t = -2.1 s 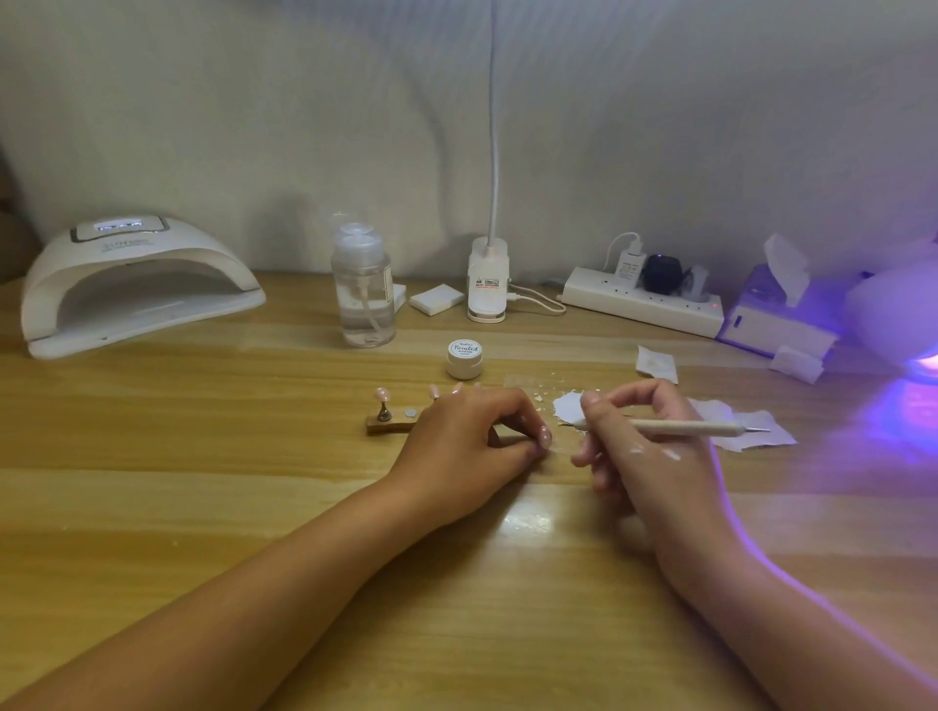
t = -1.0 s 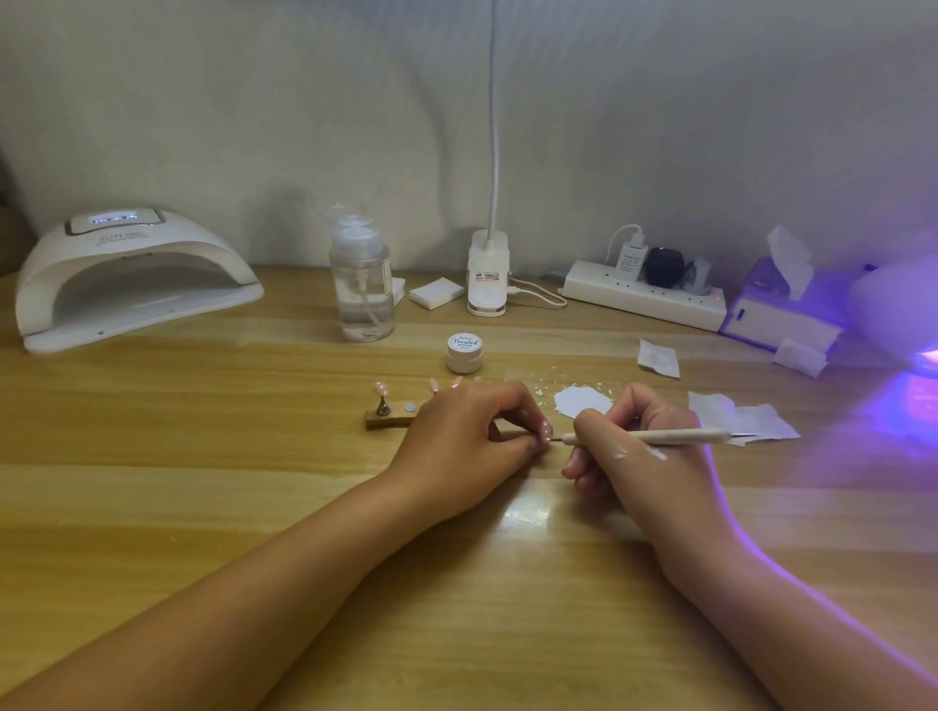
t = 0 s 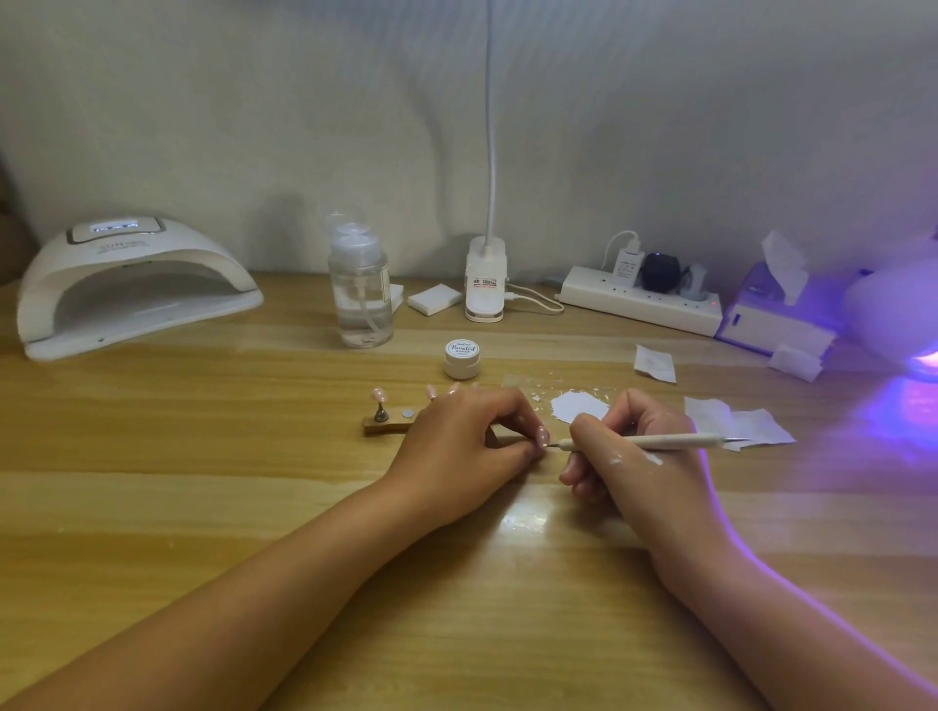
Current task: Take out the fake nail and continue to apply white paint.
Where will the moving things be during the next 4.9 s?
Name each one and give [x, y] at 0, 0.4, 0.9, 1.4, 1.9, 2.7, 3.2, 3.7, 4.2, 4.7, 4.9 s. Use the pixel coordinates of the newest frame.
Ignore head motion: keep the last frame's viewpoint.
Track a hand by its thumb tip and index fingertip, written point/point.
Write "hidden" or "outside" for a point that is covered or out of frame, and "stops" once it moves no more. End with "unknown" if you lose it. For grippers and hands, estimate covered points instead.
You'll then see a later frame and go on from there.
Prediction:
white dotting tool: [642, 443] [699, 406] [694, 401] [643, 444] [640, 445] [682, 434] [658, 433] [652, 430] [649, 428] [669, 409] [680, 406]
pink fake nail on metal stand: [542, 440] [543, 440] [544, 440] [541, 440] [543, 440] [543, 441] [463, 338] [396, 392] [400, 399] stops
left hand: [540, 446]/[547, 447] [539, 446]/[545, 448] [539, 448]/[547, 446] [537, 446]/[543, 447] [540, 448]/[545, 448] [533, 447]/[544, 446] [475, 348]/[471, 340] [407, 397]/[401, 395] [391, 417]/[379, 402] [384, 415]/[386, 405] [385, 414]/[386, 409]
right hand: [570, 433]/[596, 447] [626, 355]/[646, 381] [646, 368]/[665, 387] [586, 434]/[605, 445] [583, 436]/[595, 448] [626, 389]/[643, 410] [621, 375]/[636, 398] [611, 381]/[620, 403] [609, 380]/[615, 397] [630, 382]/[630, 382] [640, 380]/[653, 387]

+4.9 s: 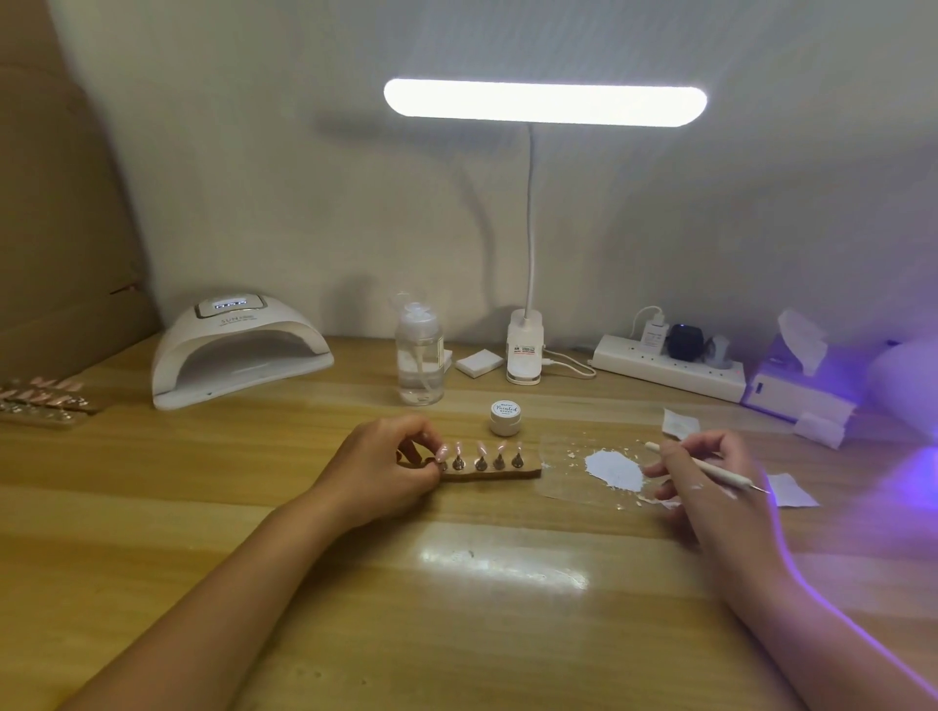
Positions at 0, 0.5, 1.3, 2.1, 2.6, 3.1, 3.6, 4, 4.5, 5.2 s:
white dotting tool: [701, 466] [697, 477] [674, 483] [645, 500] [647, 500] [646, 498] [651, 497] [646, 498] [644, 498] [700, 487]
pink fake nail on metal stand: [441, 459] [494, 439] [559, 491] [559, 493] [559, 493] [559, 494] [562, 496] [562, 496] [563, 497] [459, 411]
left hand: [440, 464]/[442, 460] [491, 451]/[494, 446] [557, 497]/[564, 493] [555, 501]/[564, 499] [554, 500]/[562, 498] [560, 500]/[564, 496] [561, 498]/[563, 498] [563, 497]/[561, 496] [561, 498]/[559, 496] [465, 423]/[459, 417]
right hand: [664, 442]/[675, 448] [657, 466]/[673, 481] [613, 437]/[620, 456] [583, 484]/[605, 503] [584, 485]/[607, 503] [584, 467]/[607, 500] [588, 461]/[611, 495] [585, 461]/[607, 497] [581, 463]/[604, 497] [646, 434]/[660, 468]

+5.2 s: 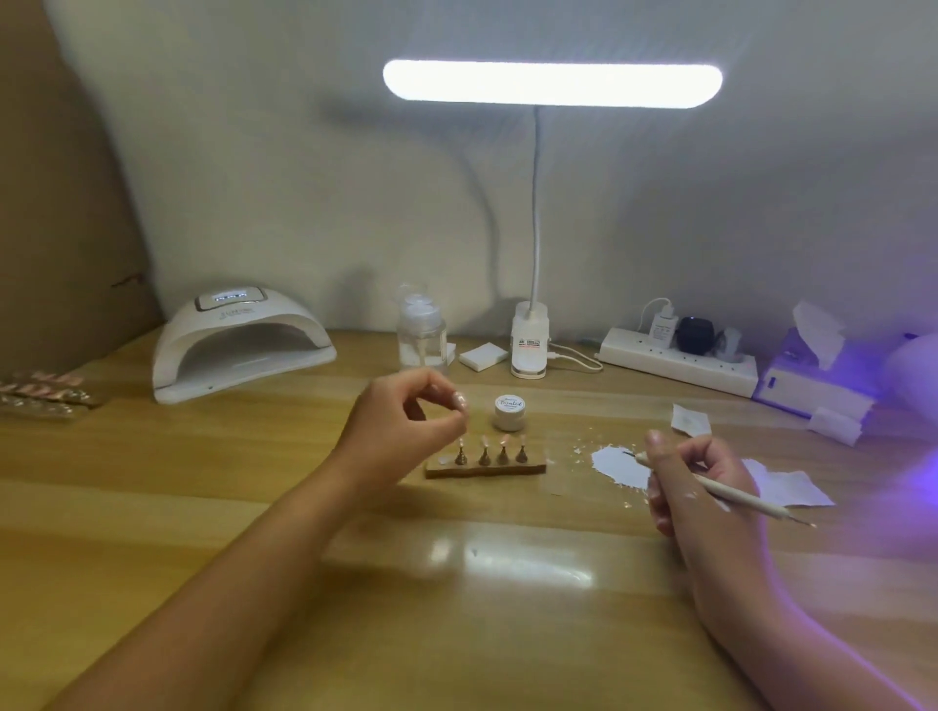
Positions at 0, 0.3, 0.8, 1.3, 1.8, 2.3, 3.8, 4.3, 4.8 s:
white dotting tool: [709, 485] [703, 489] [701, 487] [706, 485] [718, 463] [699, 470] [672, 488] stops
pink fake nail on metal stand: [460, 406] [439, 452] stops
pink fake nail on metal stand: [484, 452] [484, 452] [484, 452] [483, 450] [593, 477] [595, 484] [583, 491] stops
left hand: [467, 418]/[460, 412] [442, 458]/[441, 453] [490, 454]/[474, 420] [483, 459]/[486, 453] [596, 482]/[598, 480] [592, 490]/[599, 484] [579, 495]/[586, 495] stops
right hand: [654, 430]/[668, 465] [640, 436]/[658, 473] [637, 435]/[657, 471] [645, 430]/[665, 459] [671, 448]/[694, 453] [658, 456]/[679, 469] [617, 473]/[638, 486] stops

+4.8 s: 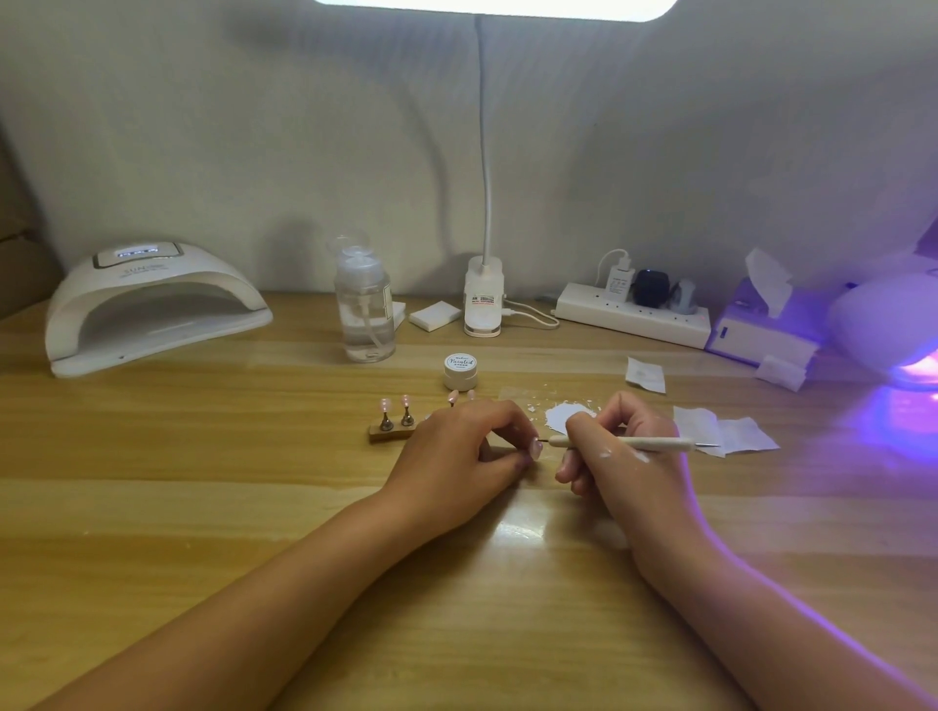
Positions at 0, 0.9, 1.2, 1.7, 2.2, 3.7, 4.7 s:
white dotting tool: [623, 443] [678, 416] [666, 422] [634, 443] [624, 444] [623, 443] [661, 428]
right hand: [569, 431]/[589, 444] [630, 405]/[646, 420] [616, 418]/[633, 427] [578, 429]/[586, 444] [569, 435]/[586, 449] [570, 425]/[592, 440] [602, 418]/[614, 430]

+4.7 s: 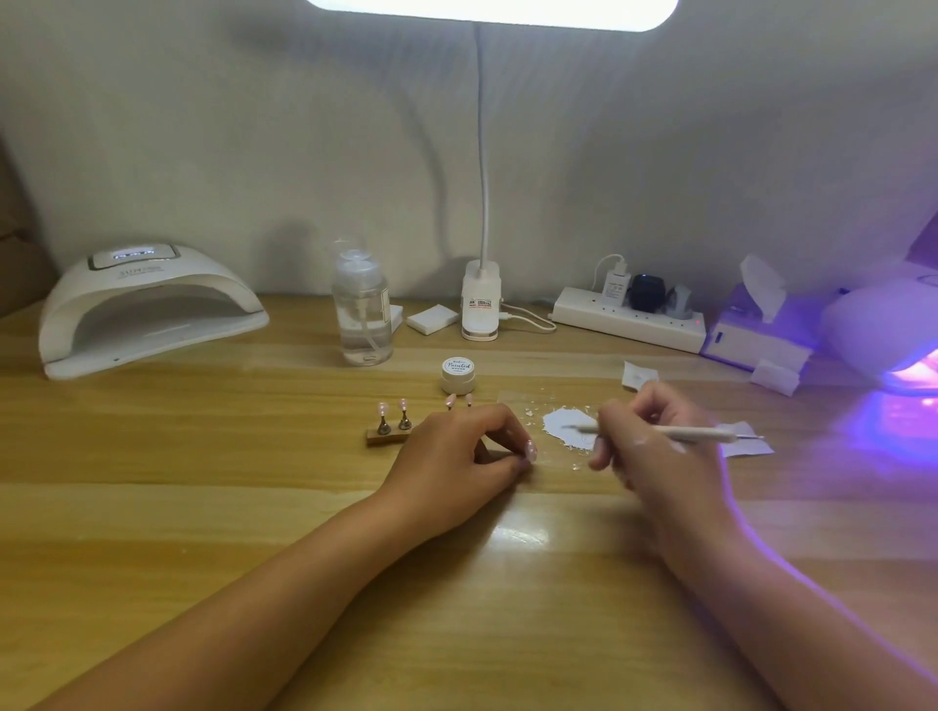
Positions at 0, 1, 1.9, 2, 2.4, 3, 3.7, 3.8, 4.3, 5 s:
white dotting tool: [657, 432] [622, 452] [621, 448] [621, 448] [621, 448] [622, 451] [623, 452] [624, 452] [617, 451] [705, 423]
pink fake nail on metal stand: [531, 453] [529, 452] [531, 454] [531, 454] [532, 454] [531, 455] [532, 455] [532, 455] [532, 456] [511, 412]
left hand: [530, 459]/[536, 457] [527, 459]/[534, 460] [528, 462]/[537, 459] [525, 462]/[535, 461] [523, 464]/[536, 462] [523, 463]/[534, 459] [525, 463]/[537, 460] [526, 462]/[536, 459] [524, 462]/[534, 459] [511, 422]/[514, 416]
right hand: [598, 423]/[611, 435] [569, 445]/[588, 458] [568, 427]/[587, 441] [568, 429]/[587, 446] [569, 429]/[589, 444] [567, 437]/[593, 451] [568, 441]/[595, 457] [571, 438]/[595, 455] [565, 431]/[588, 448] [659, 384]/[676, 404]

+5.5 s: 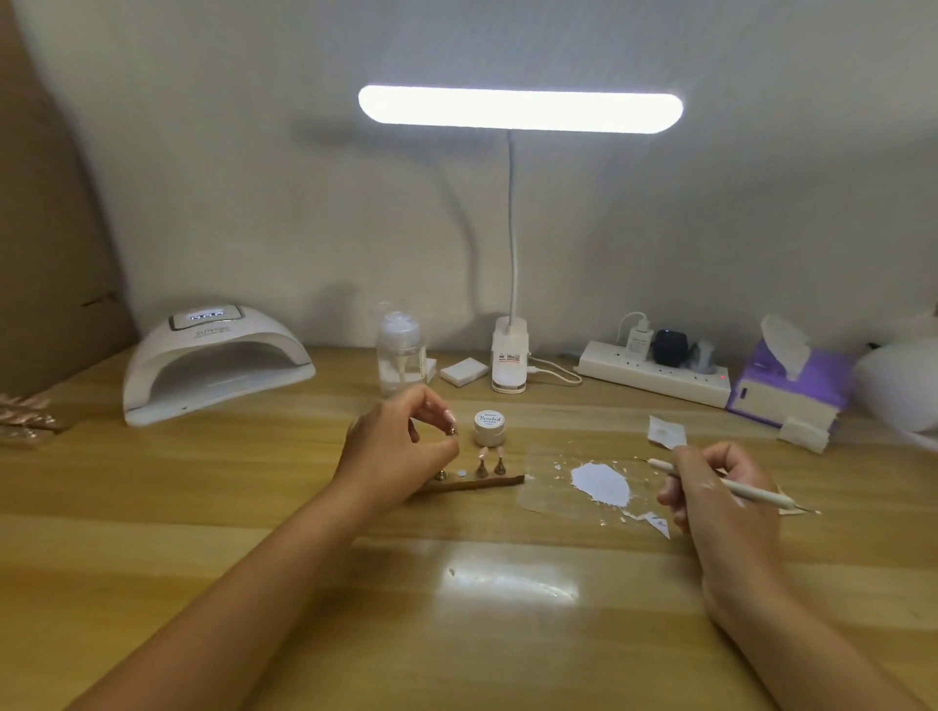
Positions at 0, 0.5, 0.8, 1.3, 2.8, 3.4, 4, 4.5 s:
white dotting tool: [725, 485] [722, 485] [716, 486] [716, 486] [675, 485] [665, 485] [708, 470] [700, 488]
pink fake nail on metal stand: [451, 425] [464, 443] [466, 460] stops
pink fake nail on metal stand: [481, 463] [481, 463] [481, 463] [484, 460] [583, 517] [582, 516] [573, 511] [566, 506]
left hand: [455, 439]/[448, 424] [474, 439]/[462, 442] [471, 455]/[464, 456] [494, 457]/[479, 443] [575, 516]/[569, 509] [577, 514]/[573, 510] [556, 515]/[576, 508] [566, 519]/[582, 482]
right hand: [677, 452]/[685, 471] [671, 453]/[683, 473] [668, 453]/[677, 473] [664, 455]/[671, 472] [632, 478]/[649, 492] [618, 466]/[636, 485] [671, 423]/[673, 443] [650, 449]/[667, 458]

